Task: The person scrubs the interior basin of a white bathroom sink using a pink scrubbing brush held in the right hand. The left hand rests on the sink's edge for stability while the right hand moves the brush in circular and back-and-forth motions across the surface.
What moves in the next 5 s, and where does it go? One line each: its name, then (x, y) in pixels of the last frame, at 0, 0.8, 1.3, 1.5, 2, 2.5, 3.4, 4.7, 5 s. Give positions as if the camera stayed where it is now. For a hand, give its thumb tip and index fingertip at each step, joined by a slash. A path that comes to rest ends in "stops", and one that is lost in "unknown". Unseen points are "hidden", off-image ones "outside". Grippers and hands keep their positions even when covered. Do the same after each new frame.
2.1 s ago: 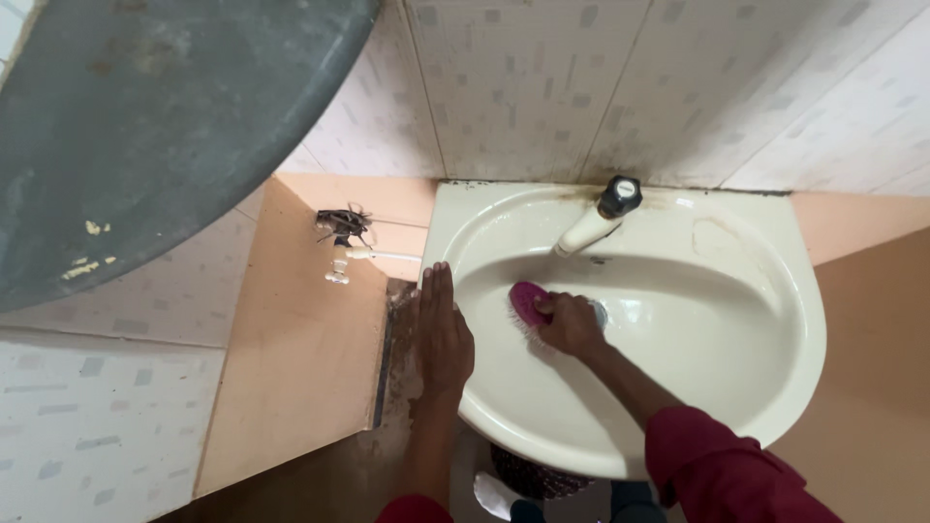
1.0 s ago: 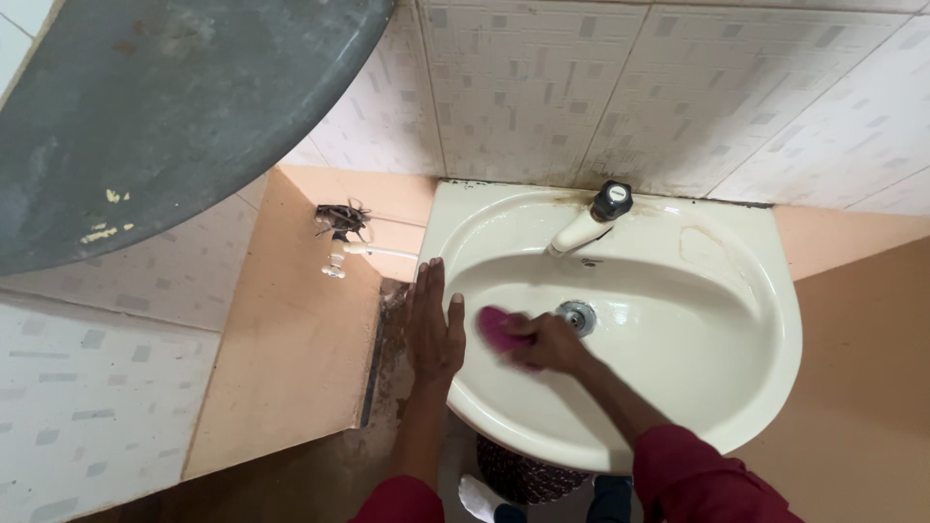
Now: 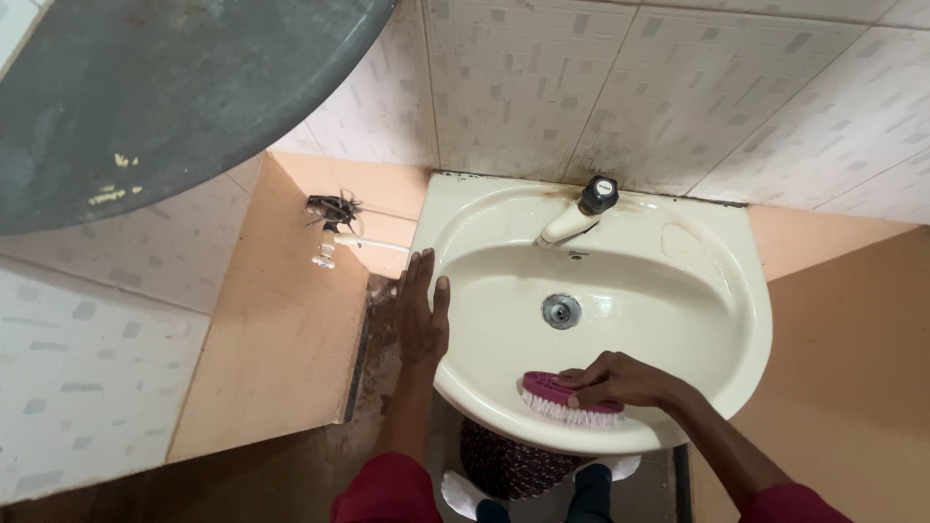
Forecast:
pink scrubbing brush: (571, 397) (493, 359) (590, 370) (483, 349) (484, 340) (471, 306) (495, 276) (486, 281) (468, 306)
left hand: (442, 278)/(430, 251) (441, 277)/(429, 252) (444, 279)/(428, 254) (451, 280)/(435, 252) (437, 278)/(436, 253) (432, 276)/(431, 254) (436, 278)/(433, 252) (441, 275)/(418, 247) (441, 273)/(413, 243)
right hand: (565, 405)/(558, 396) (493, 374)/(492, 363) (572, 379)/(602, 378) (488, 370)/(482, 339) (479, 359)/(480, 333) (467, 327)/(474, 309) (476, 283)/(522, 253) (497, 275)/(497, 284) (460, 292)/(473, 299)

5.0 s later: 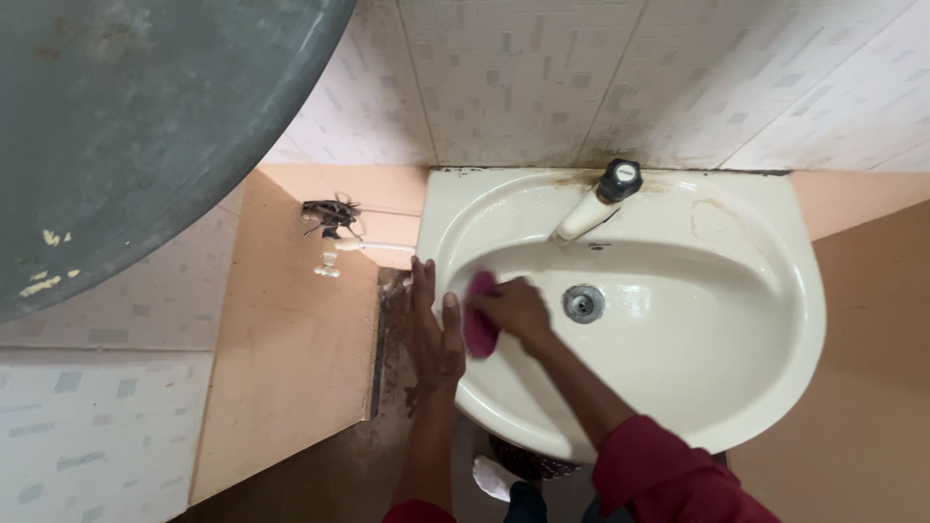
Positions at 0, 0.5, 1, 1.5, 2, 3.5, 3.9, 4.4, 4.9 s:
pink scrubbing brush: (481, 314) (486, 303) (495, 320) (630, 316) (602, 297) (720, 328) (593, 379) (570, 380) (672, 354)
left hand: (450, 293)/(414, 260) (444, 293)/(411, 260) (444, 294)/(428, 265) (445, 291)/(428, 262) (448, 292)/(431, 263) (451, 291)/(432, 262) (451, 292)/(428, 263) (493, 307)/(450, 265) (634, 371)/(577, 328)
right hand: (471, 301)/(485, 304) (482, 323)/(485, 298) (494, 348)/(490, 311) (628, 334)/(621, 323) (602, 311)/(590, 291) (703, 345)/(702, 329) (615, 395)/(604, 376) (585, 405)/(565, 383) (693, 367)/(686, 366)

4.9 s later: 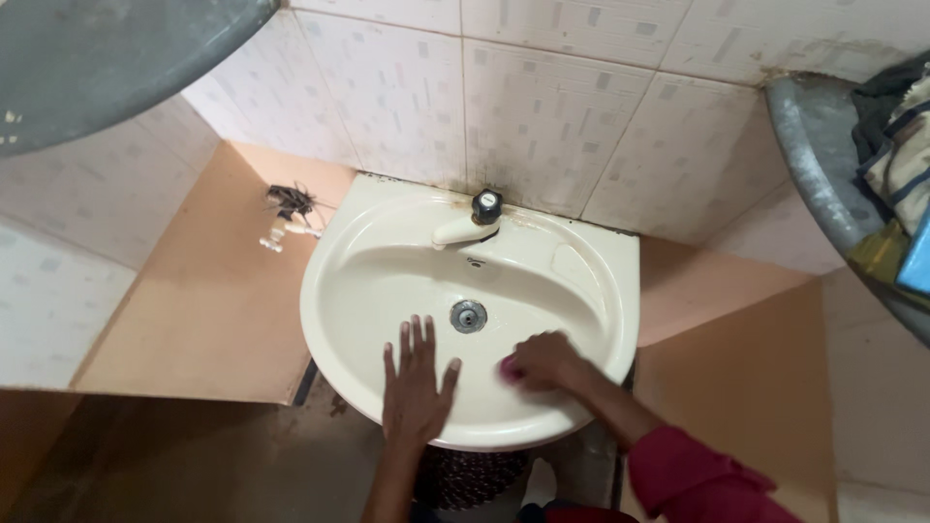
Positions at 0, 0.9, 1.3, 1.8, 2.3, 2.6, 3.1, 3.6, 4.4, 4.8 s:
pink scrubbing brush: (516, 369) (533, 313) (545, 317) (561, 323) (540, 324) (536, 312) (553, 329) (557, 324) (492, 373) (472, 395)
left hand: (458, 360)/(424, 315) (456, 362)/(434, 326) (455, 359)/(435, 323) (459, 360)/(442, 325) (459, 359)/(437, 315) (456, 361)/(430, 316) (450, 365)/(424, 322) stops
right hand: (529, 383)/(525, 382) (543, 327)/(541, 322) (566, 349)/(569, 348) (552, 346)/(546, 337) (539, 345)/(544, 333) (531, 341)/(530, 329) (556, 353)/(552, 341) (551, 334)/(569, 336) (503, 388)/(505, 383) (455, 371)/(462, 376)

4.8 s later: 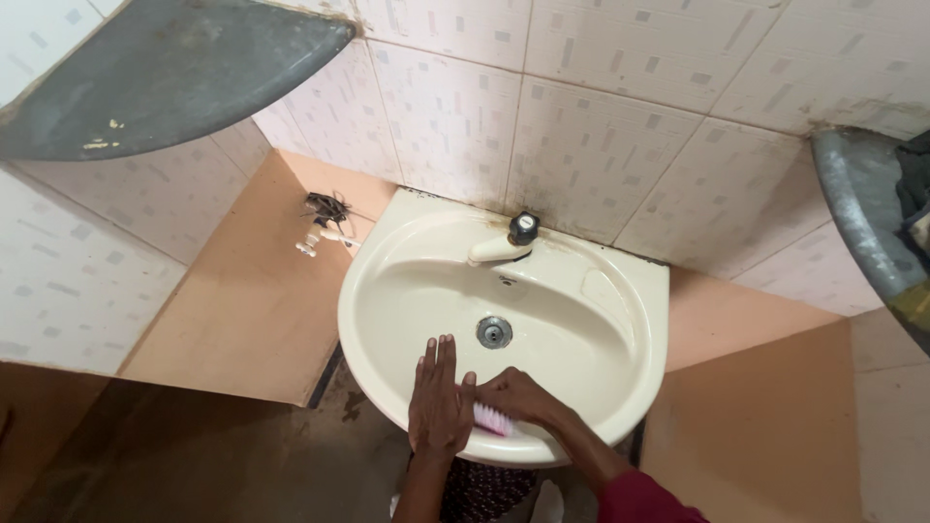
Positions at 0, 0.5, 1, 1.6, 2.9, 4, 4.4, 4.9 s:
pink scrubbing brush: (490, 417) (492, 392) (495, 396) (498, 398) (506, 399) (507, 395) (434, 387) (501, 384)
left hand: (471, 373)/(446, 338) (467, 373)/(447, 336) (465, 374)/(446, 339) (465, 377)/(447, 344) (415, 353)/(402, 316) (396, 345)/(386, 307) (395, 352)/(382, 310) (385, 302)/(389, 262)
right hand: (475, 392)/(481, 397) (496, 410)/(498, 411) (493, 410)/(491, 398) (492, 406)/(499, 382) (506, 415)/(502, 399) (496, 402)/(505, 396) (426, 405)/(438, 390) (479, 392)/(492, 388)

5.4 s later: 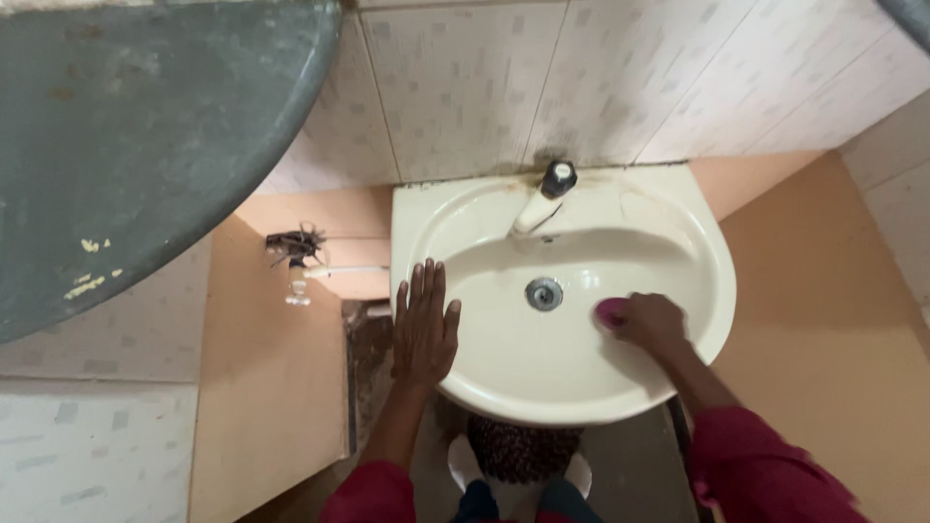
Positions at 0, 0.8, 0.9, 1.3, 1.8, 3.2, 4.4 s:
pink scrubbing brush: (618, 314) (511, 341) (504, 341) (515, 342) (517, 341) (620, 307) (472, 307)
left hand: (456, 302)/(437, 267) (468, 304)/(444, 269) (470, 305)/(447, 271) (469, 301)/(448, 268) (467, 300)/(447, 267) (466, 296)/(448, 265) (422, 282)/(392, 254)
right hand: (608, 338)/(607, 325) (508, 372)/(512, 344) (503, 373)/(506, 344) (517, 372)/(518, 342) (517, 371)/(519, 341) (618, 332)/(616, 312) (469, 335)/(473, 308)

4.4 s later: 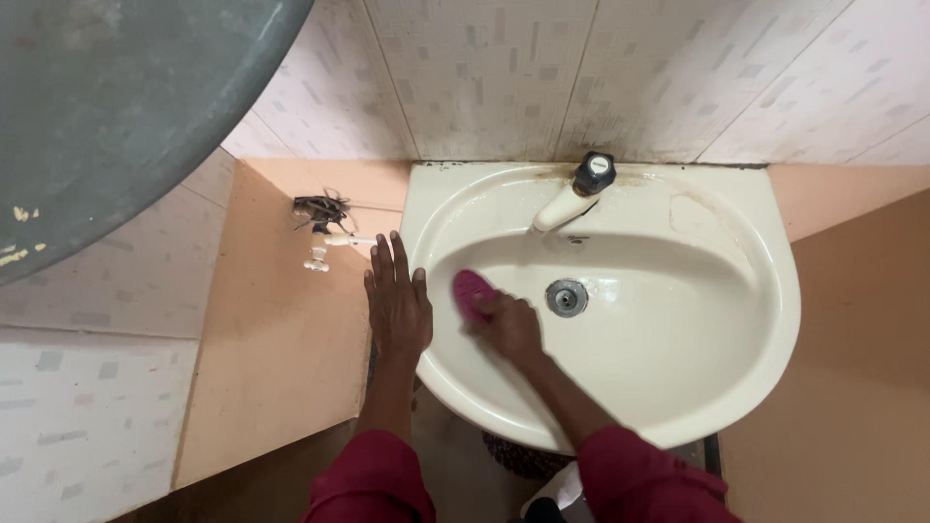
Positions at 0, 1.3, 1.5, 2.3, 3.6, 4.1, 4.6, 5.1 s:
pink scrubbing brush: (475, 301) (491, 341) (488, 350) (612, 356) (531, 295) (540, 257) (525, 262) (513, 272)
right hand: (466, 330)/(476, 302) (493, 370)/(483, 339) (498, 377)/(492, 355) (608, 385)/(611, 363) (511, 294)/(534, 297) (559, 258)/(559, 255) (538, 256)/(545, 260) (502, 268)/(524, 288)

